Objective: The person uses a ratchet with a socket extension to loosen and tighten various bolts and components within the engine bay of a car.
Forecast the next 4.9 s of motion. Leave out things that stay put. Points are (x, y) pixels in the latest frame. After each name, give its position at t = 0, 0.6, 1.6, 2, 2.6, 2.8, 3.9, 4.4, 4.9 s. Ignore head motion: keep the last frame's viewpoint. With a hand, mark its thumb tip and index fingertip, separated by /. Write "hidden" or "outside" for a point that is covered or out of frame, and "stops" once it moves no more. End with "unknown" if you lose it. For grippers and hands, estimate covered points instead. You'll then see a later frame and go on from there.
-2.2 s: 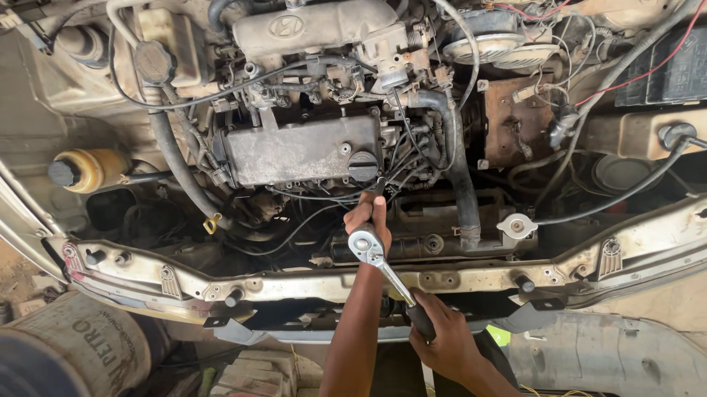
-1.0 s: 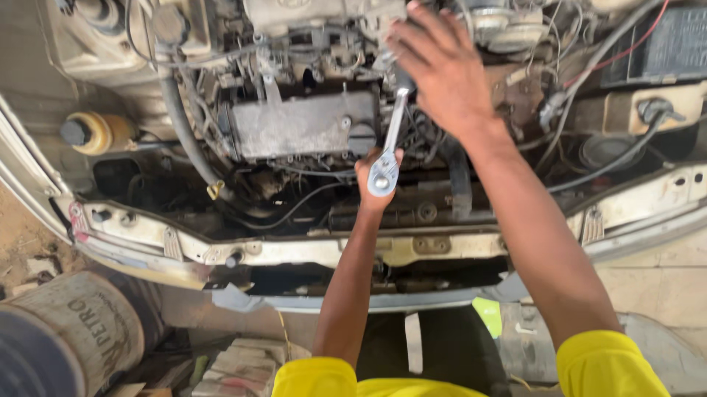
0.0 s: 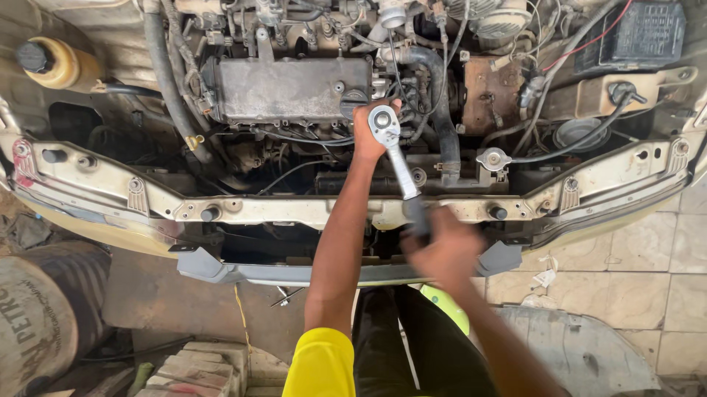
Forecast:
chrome ratchet with black grip and socket extension: (402, 173) (427, 118) (414, 89) (408, 174) (395, 76) (424, 107) (363, 192) (354, 141) (454, 83)
left hand: (399, 103)/(390, 119) (389, 114)/(383, 123) (382, 112)/(381, 113) (395, 108)/(383, 123) (380, 112)/(376, 116) (384, 109)/(380, 120) (404, 118)/(386, 134) (420, 121)/(402, 135) (418, 122)/(411, 122)
right hand: (418, 231)/(434, 215) (484, 116)/(485, 79) (481, 78)/(476, 32) (429, 218)/(451, 196) (463, 33)/(445, 0) (484, 105)/(500, 60) (342, 266)/(328, 236) (259, 155)/(239, 125) (521, 7)/(529, 15)

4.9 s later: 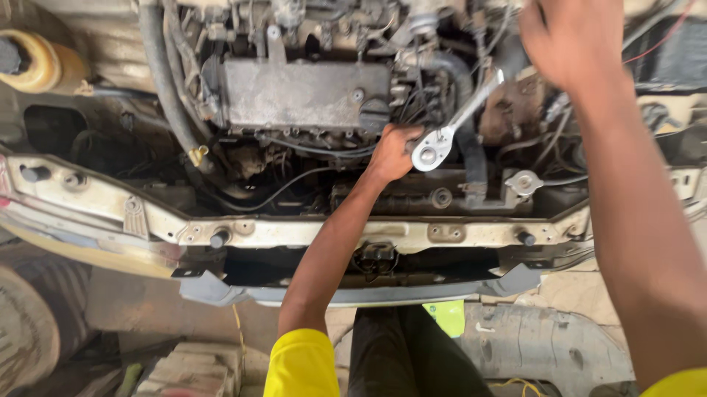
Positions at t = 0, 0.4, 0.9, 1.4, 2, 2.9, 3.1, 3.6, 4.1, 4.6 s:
chrome ratchet with black grip and socket extension: (474, 103) (460, 183) (416, 187) (387, 179) (423, 182) (482, 129) (469, 159) (485, 137) (477, 112) (471, 150)
left hand: (431, 142)/(422, 139) (430, 119)/(416, 132) (435, 105)/(423, 116) (434, 98)/(424, 111) (431, 115)/(428, 113) (424, 117)/(418, 119) (429, 112)/(420, 119) (434, 127)/(434, 122) (432, 127)/(432, 125) (434, 123)/(419, 135)
right hand: (557, 25)/(564, 33) (512, 227)/(515, 197) (380, 260)/(379, 254) (303, 267)/(291, 252) (390, 255)/(393, 232) (549, 128)/(569, 123) (511, 193)/(543, 185) (544, 146)/(568, 107) (563, 56)/(559, 45) (506, 168)/(575, 137)

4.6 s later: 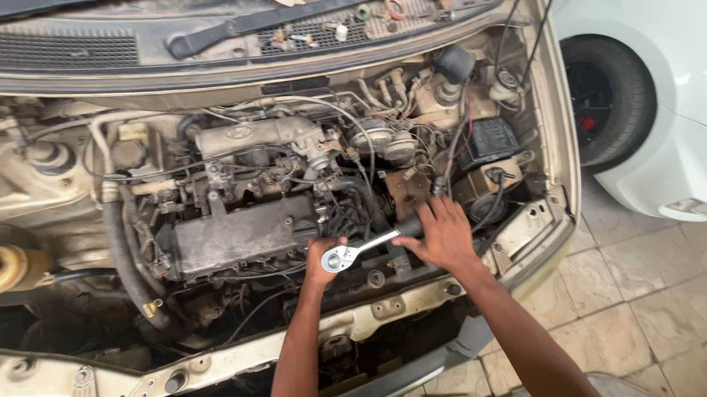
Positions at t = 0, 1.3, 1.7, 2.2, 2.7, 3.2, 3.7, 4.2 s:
chrome ratchet with black grip and socket extension: (374, 243) outside outside outside outside outside (318, 288) (319, 284)
left hand: (346, 236)/(340, 249) outside outside outside outside outside outside outside
right hand: (395, 242)/(424, 210) outside outside outside outside outside (321, 310)/(343, 307) (320, 299)/(338, 297)

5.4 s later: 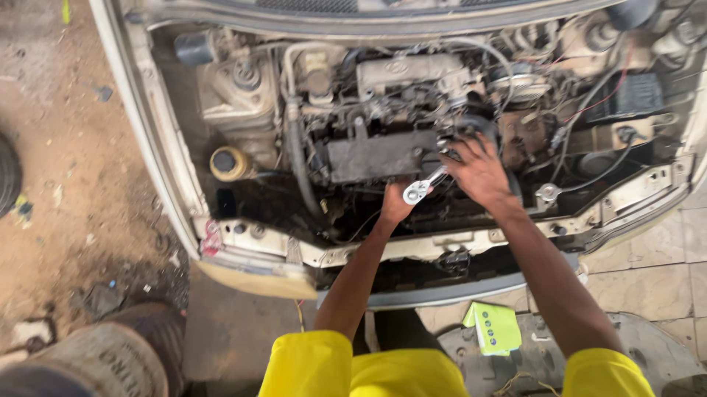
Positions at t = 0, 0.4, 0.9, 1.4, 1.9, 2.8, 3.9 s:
chrome ratchet with black grip and socket extension: (435, 175) (424, 184) (404, 225) (421, 176) (412, 231) (418, 232) (410, 228)
left hand: (426, 190)/(417, 182) (411, 182)/(408, 182) (409, 181)/(401, 191) (408, 185)/(405, 187) (415, 179)/(404, 191) (418, 188)/(412, 192) (419, 180)/(415, 188)
right hand: (449, 175)/(441, 158) (444, 185)/(445, 173) (406, 260)/(416, 239) (456, 171)/(448, 141) (426, 269)/(435, 251) (422, 275)/(443, 257) (409, 284)/(429, 269)

